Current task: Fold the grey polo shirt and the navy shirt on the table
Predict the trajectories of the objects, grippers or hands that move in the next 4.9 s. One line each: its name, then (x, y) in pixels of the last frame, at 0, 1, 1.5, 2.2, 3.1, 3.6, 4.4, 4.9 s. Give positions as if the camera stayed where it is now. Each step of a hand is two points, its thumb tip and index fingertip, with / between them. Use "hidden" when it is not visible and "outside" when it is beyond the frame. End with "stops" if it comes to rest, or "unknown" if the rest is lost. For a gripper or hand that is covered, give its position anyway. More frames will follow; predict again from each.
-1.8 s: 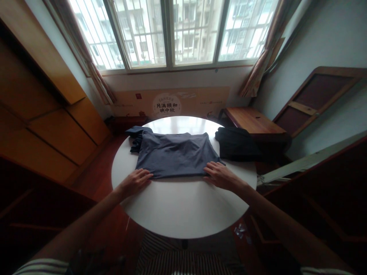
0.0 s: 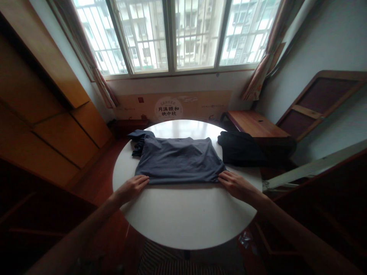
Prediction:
grey polo shirt: (179, 160) (181, 168) (183, 179) (180, 176) (186, 173) (184, 173) (179, 170) (179, 171)
left hand: (144, 185)/(151, 183) (125, 175)/(129, 171) (134, 140)/(134, 139) (141, 179)/(147, 173) (142, 157)/(146, 151) (139, 152)/(142, 151) (226, 193)/(219, 179) (222, 189)/(223, 190)
right hand: (224, 182)/(220, 185) (245, 174)/(238, 168) (229, 133)/(230, 129) (215, 193)/(208, 193) (149, 168)/(154, 168) (141, 179)/(143, 177) (212, 149)/(211, 147) (209, 149)/(209, 152)

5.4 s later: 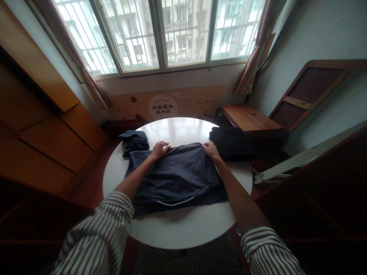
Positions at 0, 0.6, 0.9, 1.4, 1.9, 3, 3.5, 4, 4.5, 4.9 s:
left hand: (170, 146)/(171, 146) (169, 145)/(167, 148) (166, 148)/(167, 148) (143, 152)/(141, 150) (139, 150)/(137, 151) (147, 195)/(151, 189) (139, 206)/(141, 206) (151, 181)/(152, 168) (167, 172)/(170, 162) (159, 176)/(160, 166)
right hand: (203, 145)/(200, 148) (205, 145)/(203, 147) (203, 146)/(202, 147) (194, 145)/(194, 145) (194, 141)/(196, 143) (182, 174)/(181, 172) (186, 186)/(179, 180) (178, 189)/(171, 176) (173, 174)/(167, 165) (197, 161)/(196, 155)

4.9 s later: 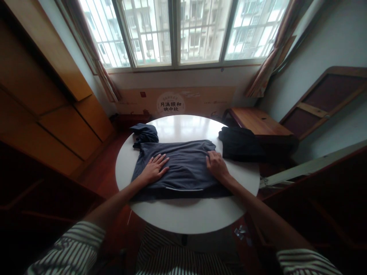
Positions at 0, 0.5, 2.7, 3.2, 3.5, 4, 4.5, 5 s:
grey polo shirt: (181, 167) (182, 167) (200, 163) (204, 169) (204, 167) (203, 169) (205, 172) (203, 166)
left hand: (167, 168)/(169, 158) (168, 168)/(169, 158) (225, 185)/(229, 172) (193, 145)/(195, 142) (184, 142)/(185, 143) (184, 141)/(184, 142) (209, 164)/(207, 161) (217, 193)/(220, 190)
right hand: (205, 157)/(205, 151) (217, 153)/(216, 156) (207, 141)/(206, 144) unknown

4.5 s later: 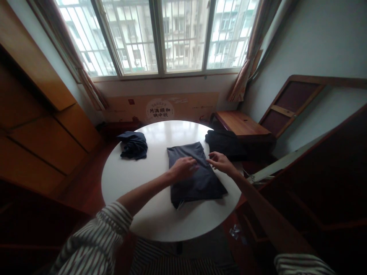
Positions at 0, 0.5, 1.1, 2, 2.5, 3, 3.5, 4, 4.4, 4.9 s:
left hand: (197, 168)/(195, 164) (207, 195)/(209, 191) (179, 199)/(172, 197) (181, 205)/(177, 206) (182, 206)/(177, 207) (182, 209)/(176, 209) (199, 204)/(195, 195) (198, 199)/(198, 197) (174, 162)/(167, 157) (178, 173)/(177, 158)
right hand: (205, 159)/(207, 156) (198, 142)/(199, 143) (171, 145)/(172, 147) (166, 151)/(168, 149) (167, 151)/(167, 149) (167, 145)/(168, 147) (196, 146)/(198, 144) (197, 146)/(199, 143) (198, 159)/(206, 161) (204, 166)/(202, 162)

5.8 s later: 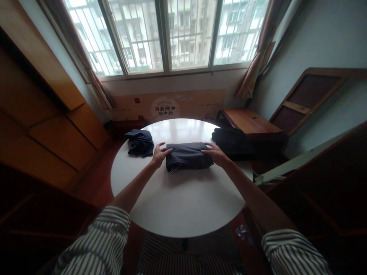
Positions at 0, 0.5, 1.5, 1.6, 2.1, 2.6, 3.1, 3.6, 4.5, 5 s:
grey polo shirt: (188, 157) (190, 158) (189, 184) (189, 184) (188, 184) (189, 184) (185, 188) (187, 190) (224, 150) (235, 142)
left hand: (173, 149)/(165, 144) (180, 151)/(177, 147) (174, 173)/(175, 172) (173, 171)/(173, 172) (173, 168)/(177, 165) (171, 170)/(170, 166) (178, 165)/(176, 162) (169, 180)/(159, 193) (218, 162)/(214, 154) (231, 150)/(227, 153)
right hand: (199, 151)/(202, 145) (195, 151)/(199, 146) (201, 170)/(202, 167) (201, 167)/(202, 167) (193, 163)/(191, 162) (194, 168)/(193, 161) (197, 184)/(206, 183) (187, 171)/(188, 167) (228, 134)/(234, 127) (226, 130)/(230, 123)

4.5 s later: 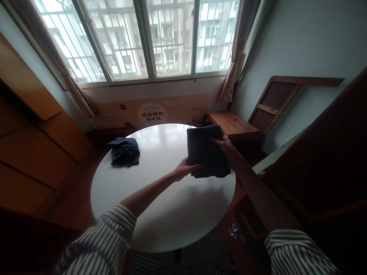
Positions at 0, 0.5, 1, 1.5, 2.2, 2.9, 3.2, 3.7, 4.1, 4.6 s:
grey polo shirt: (207, 152) (218, 144) stops
navy shirt: (124, 151) (124, 151) (124, 151) (125, 150) (176, 156) (160, 166) (162, 161) (162, 161) (157, 145) (164, 187)
left hand: (202, 165)/(199, 157) (214, 152)/(212, 155) (207, 169)/(206, 174) (134, 151)/(127, 148) (156, 159)/(157, 153) (139, 153)/(139, 150) (138, 152)/(138, 146) (150, 158)/(152, 156) (109, 115)/(114, 121) unknown
right hand: (209, 137)/(215, 130) (209, 133)/(213, 126) (199, 138)/(201, 130) (174, 172)/(171, 163) (182, 159)/(181, 162) (182, 158)/(180, 153) (184, 153)/(183, 151) (182, 165)/(181, 153) (189, 126)/(189, 123) (181, 149)/(180, 145)

